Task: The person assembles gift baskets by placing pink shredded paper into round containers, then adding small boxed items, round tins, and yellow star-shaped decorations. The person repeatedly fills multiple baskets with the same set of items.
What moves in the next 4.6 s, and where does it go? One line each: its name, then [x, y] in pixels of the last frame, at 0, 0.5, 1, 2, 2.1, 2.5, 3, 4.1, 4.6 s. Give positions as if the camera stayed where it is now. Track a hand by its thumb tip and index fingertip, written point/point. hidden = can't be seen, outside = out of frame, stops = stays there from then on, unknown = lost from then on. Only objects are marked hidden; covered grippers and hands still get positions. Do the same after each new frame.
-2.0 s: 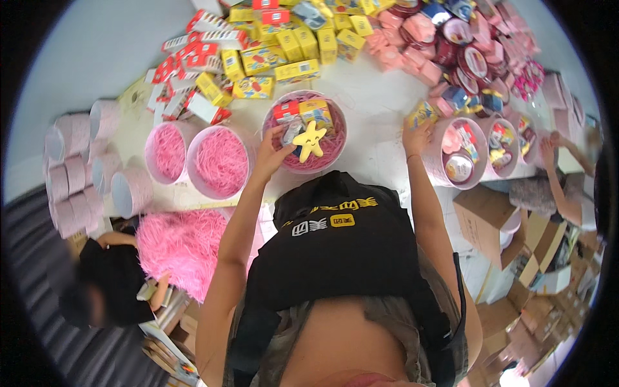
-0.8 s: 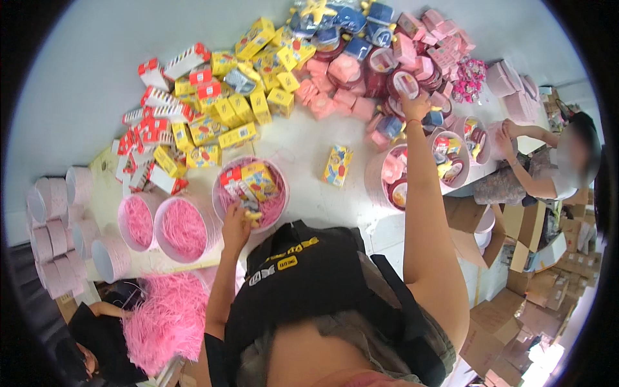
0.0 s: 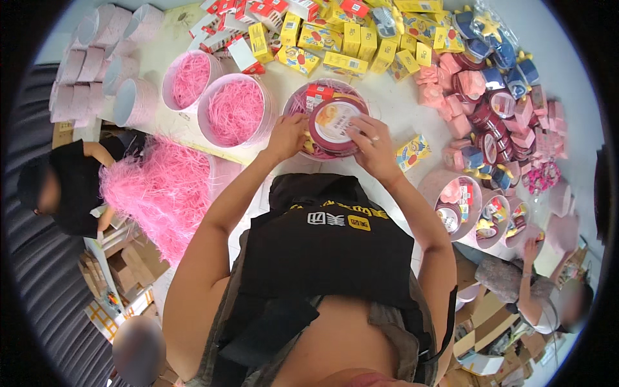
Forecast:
round pink gift basket: [325, 118] [325, 118] [325, 118] [325, 118] [325, 118] [324, 119] [355, 167] [446, 204] [446, 204]
round pink gift basket: [453, 205] [453, 205] [453, 205] [453, 205] [453, 205] [453, 205] [455, 207] [488, 213] [488, 213]
yellow cartoon carton: [412, 152] [412, 152] [412, 152] [412, 152] [412, 152] [412, 152] [412, 152] [406, 149] [403, 136]
round maroon tin: [338, 124] [346, 134] [348, 127] [342, 131] [341, 129] [448, 219] stops
left hand: [302, 137]/[306, 128] [310, 137]/[313, 131] [313, 140]/[312, 131] [292, 119]/[290, 106] [283, 116]/[282, 105] [288, 136]/[277, 121] [313, 168]/[315, 144] [393, 165]/[395, 137] [270, 129]/[261, 114]
right hand: [356, 143]/[350, 129] [341, 139]/[351, 117] [344, 133]/[351, 106] [340, 125]/[336, 114] [340, 123]/[337, 113] [357, 130]/[360, 119] [433, 215]/[428, 207] [447, 239]/[455, 239] [407, 132]/[416, 132]

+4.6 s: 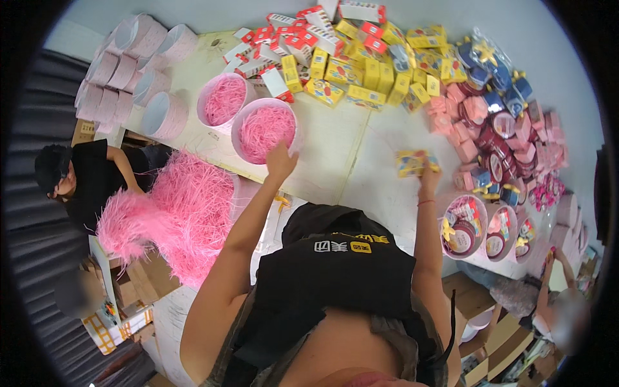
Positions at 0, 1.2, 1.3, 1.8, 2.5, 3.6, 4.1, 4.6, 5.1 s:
round pink gift basket: [265, 131] [333, 150] [333, 150] [333, 150] [333, 150] [338, 143] stops
yellow cartoon carton: [416, 163] [440, 157] stops
red and white carton: hidden [312, 126] [329, 133] [323, 139] [320, 140] [324, 132] [322, 130] [326, 127] [328, 123]
yellow cartoon carton: [367, 96] [367, 96] [367, 96] [367, 96] [363, 122] [350, 127] stops
pink faceted gift box: hidden hidden hidden hidden hidden [469, 144] [465, 137] [323, 149] [329, 155]
left hand: [297, 154]/[289, 139] [282, 121]/[306, 89] [304, 123]/[324, 96] [318, 142]/[324, 127] [318, 141]/[324, 126] [315, 133]/[322, 118] [310, 134]/[321, 118] [321, 132]/[328, 115] [320, 166]/[328, 147]
right hand: [419, 158]/[427, 159] [333, 137]/[328, 125] [333, 150]/[331, 138] [339, 136]/[342, 130] [363, 136]/[365, 129] [433, 148]/[442, 142] [455, 143]/[467, 143] [329, 161]/[335, 147] [330, 171]/[336, 151]

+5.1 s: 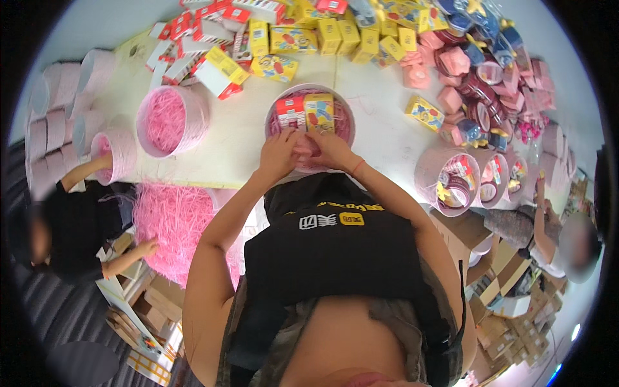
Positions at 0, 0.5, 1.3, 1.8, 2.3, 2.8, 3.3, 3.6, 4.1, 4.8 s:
pink faceted gift box: [304, 147] [299, 145] [298, 149] [300, 152] [299, 150] [299, 147] [299, 145] [287, 143] [291, 139] [284, 144]
round maroon tin: [488, 74] [488, 74] [477, 91] [324, 132] [328, 128] [328, 130] [324, 134] [322, 134] stops
left hand: [296, 155]/[299, 132] [286, 153]/[291, 132] [286, 155]/[294, 135] [300, 155]/[297, 134] [314, 146]/[301, 124] [298, 133]/[290, 120] [304, 156]/[297, 124] [284, 141]/[267, 119] [296, 132]/[288, 117] [318, 115]/[313, 100]
right hand: [308, 158]/[308, 133] [463, 124]/[471, 121] [479, 100]/[475, 95] [337, 153]/[332, 133] [324, 137]/[327, 103] [333, 135]/[324, 105] [331, 136]/[317, 114] [335, 139]/[327, 115] [343, 131]/[354, 109] [338, 140]/[350, 122]

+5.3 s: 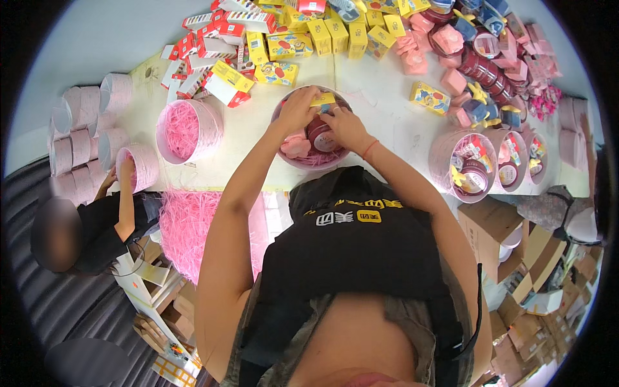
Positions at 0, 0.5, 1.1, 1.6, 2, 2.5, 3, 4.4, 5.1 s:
round pink gift basket: [466, 165] [466, 165] [469, 164] [465, 164] [495, 159] [511, 162] stops
round pink gift basket: [312, 127] [309, 127] [318, 127] [390, 147] [445, 170] [475, 166] stops
round pink gift basket: [188, 131] [188, 131] [188, 131] [188, 131] [188, 131] [188, 131] [188, 131] [341, 133] [336, 138]
red and white carton: [225, 90] [225, 90] [225, 90] hidden hidden hidden hidden [223, 83] [314, 138]
left hand: [317, 109]/[317, 96] [280, 116]/[276, 103] [280, 138]/[276, 117] [350, 149]/[346, 125] [410, 159]/[412, 138] [437, 155]/[435, 139] [413, 151]/[408, 137] [249, 89]/[229, 87] [296, 160]/[314, 143]
right hand: [328, 135]/[322, 118] [319, 133]/[318, 107] [459, 190]/[462, 197] [485, 170]/[488, 167] [511, 163]/[513, 159] [510, 157]/[521, 149] [509, 152]/[516, 145] [381, 131]/[388, 115] [337, 121]/[335, 89]

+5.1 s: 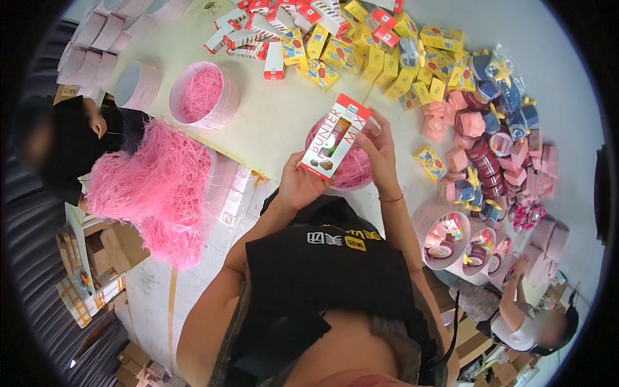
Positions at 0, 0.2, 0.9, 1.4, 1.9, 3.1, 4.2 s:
red and white carton: [336, 137] [361, 142] [337, 136] [340, 133] [340, 133] [340, 132] [344, 128]
yellow cartoon carton: [318, 74] [318, 74] [328, 75] [322, 81] [379, 154] [358, 145] [368, 142]
pink faceted gift box: [434, 129] [434, 129] [434, 129] [434, 129] [434, 129] [434, 129] [325, 159]
left hand: [302, 150]/[326, 144] [307, 152]/[317, 147] [329, 77]/[304, 68] [314, 83]/[296, 80] [349, 174]/[357, 173] [334, 142]/[343, 120] [326, 135]/[339, 121]
right hand: [358, 136]/[369, 110] [371, 143]/[385, 120] [347, 147]/[357, 127] [375, 153]/[382, 143] [411, 145]/[383, 133] [368, 147]/[386, 129] [328, 171]/[328, 146]

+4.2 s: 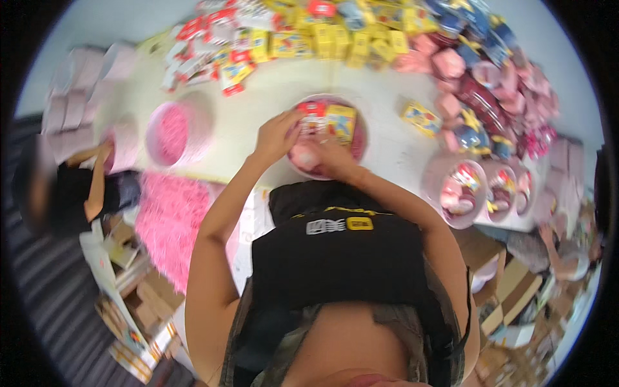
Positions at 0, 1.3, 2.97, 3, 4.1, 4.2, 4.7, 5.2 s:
round pink gift basket: [458, 192] [458, 192] [458, 192] [458, 192] [420, 171] [415, 176] [441, 161] [486, 178]
round pink gift basket: [327, 135] [327, 135] [327, 135] [327, 135] [355, 156] [372, 166] [440, 192] [482, 184]
pink faceted gift box: [307, 155] [310, 155] hidden hidden [391, 199] stops
round maroon tin: hidden [469, 95] [334, 154] [335, 154] [411, 180] stops
left hand: [297, 131]/[304, 113] [311, 163]/[315, 140] [310, 153]/[319, 128] [310, 152]/[319, 127] [320, 169]/[316, 145] [336, 176]/[332, 151] [407, 196]/[410, 173] [445, 176]/[441, 156]
right hand: [315, 164]/[305, 140] [466, 111]/[481, 101] [344, 153]/[341, 130] [344, 152]/[341, 130] [472, 200]/[478, 197] [474, 197]/[477, 196] [501, 192]/[503, 191] [490, 222]/[489, 223]

